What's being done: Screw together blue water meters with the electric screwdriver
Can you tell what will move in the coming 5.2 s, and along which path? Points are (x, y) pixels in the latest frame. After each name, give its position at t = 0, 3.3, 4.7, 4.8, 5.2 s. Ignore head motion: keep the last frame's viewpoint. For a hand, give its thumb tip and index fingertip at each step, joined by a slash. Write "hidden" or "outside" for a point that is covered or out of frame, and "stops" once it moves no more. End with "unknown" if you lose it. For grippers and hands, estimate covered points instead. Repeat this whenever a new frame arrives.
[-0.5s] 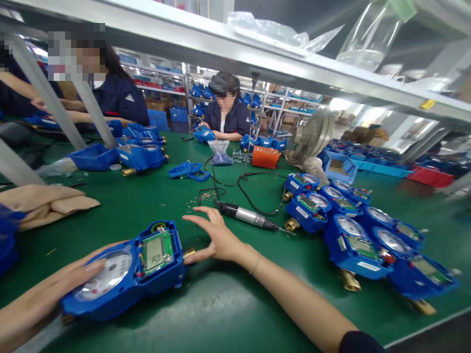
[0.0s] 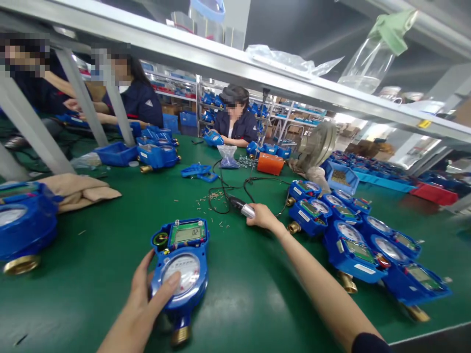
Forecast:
black and silver electric screwdriver: (249, 211) (168, 109) (97, 157) (93, 151) (212, 139)
blue water meter with exposed circuit board: (182, 267) (200, 277) stops
left hand: (173, 263)/(156, 248) (188, 279)/(166, 253) (183, 274)/(163, 252) (182, 274)/(164, 252) (166, 276)/(164, 252)
right hand: (245, 211)/(246, 207) (126, 139)/(152, 110) (56, 177)/(88, 164) (61, 169)/(80, 151) (193, 139)/(203, 134)

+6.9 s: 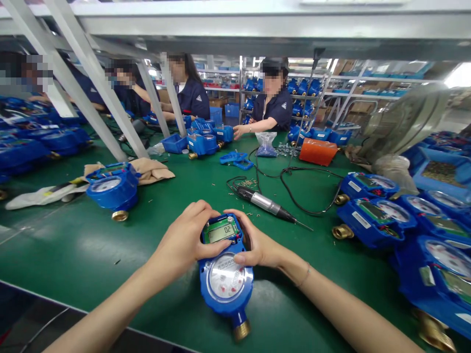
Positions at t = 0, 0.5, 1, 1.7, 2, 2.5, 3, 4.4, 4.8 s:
blue water meter with exposed circuit board: (224, 263) (220, 266) (214, 268) (213, 268) (214, 267) (214, 265) (195, 264) (161, 161) (161, 161)
left hand: (228, 236)/(221, 218) (227, 238)/(224, 220) (227, 240)/(232, 217) (233, 209)/(231, 212) (232, 187)/(234, 184) (200, 309)/(190, 263) (191, 284)/(176, 263) (202, 147)/(186, 131) (204, 139)/(195, 132)
right hand: (233, 264)/(225, 213) (230, 264)/(228, 213) (228, 266)/(230, 215) (225, 266)/(229, 215) (229, 262)/(230, 214) (228, 250)/(230, 213) (215, 256)/(221, 221) (184, 238)/(176, 223) (207, 203)/(209, 193)

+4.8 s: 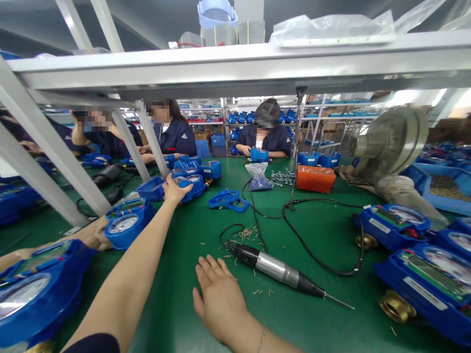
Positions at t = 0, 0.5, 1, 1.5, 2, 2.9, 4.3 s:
black and silver electric screwdriver: (276, 269) (276, 269) (276, 269) (276, 269) (276, 269) (307, 226) (349, 323)
blue water meter with white faceplate: (188, 185) (186, 210) (156, 285) outside outside outside outside
left hand: (186, 183)/(175, 177) (201, 210)/(169, 195) (178, 292)/(107, 279) unknown
right hand: (191, 290)/(195, 265) (204, 282)/(203, 263) (186, 326)/(190, 279) (233, 294)/(200, 305) (241, 264)/(241, 260) (291, 232)/(295, 214) (290, 328)/(306, 305)

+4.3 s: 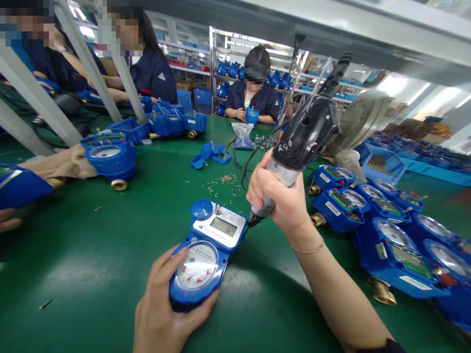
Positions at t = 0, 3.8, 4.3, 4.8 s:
black and silver electric screwdriver: (284, 169) (159, 219) (131, 203) hidden
blue water meter with white faceplate: (208, 251) hidden hidden (219, 268)
right hand: (254, 171)/(265, 171) (119, 208)/(161, 183) (82, 221)/(145, 207) (67, 242)/(125, 215)

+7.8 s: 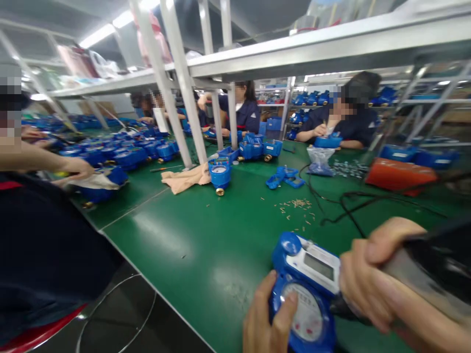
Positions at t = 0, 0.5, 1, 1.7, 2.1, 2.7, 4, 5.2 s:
black and silver electric screwdriver: (416, 279) hidden (338, 230) (363, 251) (363, 251) (363, 251) (342, 239) (328, 207)
blue water meter with white faceplate: (306, 292) (290, 281) (265, 259) (275, 260) (280, 265) (284, 250) (274, 270) (280, 267)
left hand: (294, 320)/(285, 286) (288, 313)/(272, 272) (250, 239)/(247, 238) (236, 258)/(232, 237) (264, 310)/(238, 246) (266, 245)/(257, 233) (296, 235)/(292, 226) (294, 231)/(300, 230)

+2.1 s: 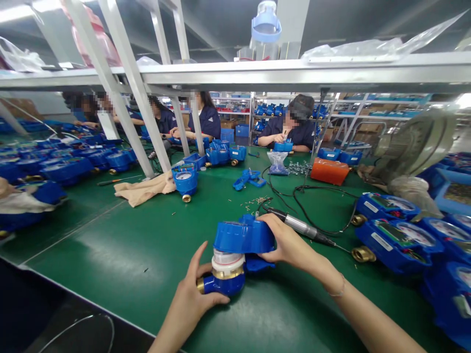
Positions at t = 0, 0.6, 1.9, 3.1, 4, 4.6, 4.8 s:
black and silver electric screwdriver: (300, 227) (300, 227) (291, 221) (266, 193) (279, 190) (309, 190) (300, 193)
blue water meter with white faceplate: (241, 251) (242, 237) (234, 255) (238, 251) (240, 256) stops
left hand: (228, 293)/(204, 244) (225, 235)/(220, 228) (250, 221)/(249, 216) (249, 218)/(255, 218) stops
right hand: (262, 251)/(256, 223) (255, 243)/(264, 223) (293, 230)/(289, 218) (250, 194)/(256, 188) (262, 197)/(266, 195) (292, 187)/(297, 177) (278, 193)/(284, 184)

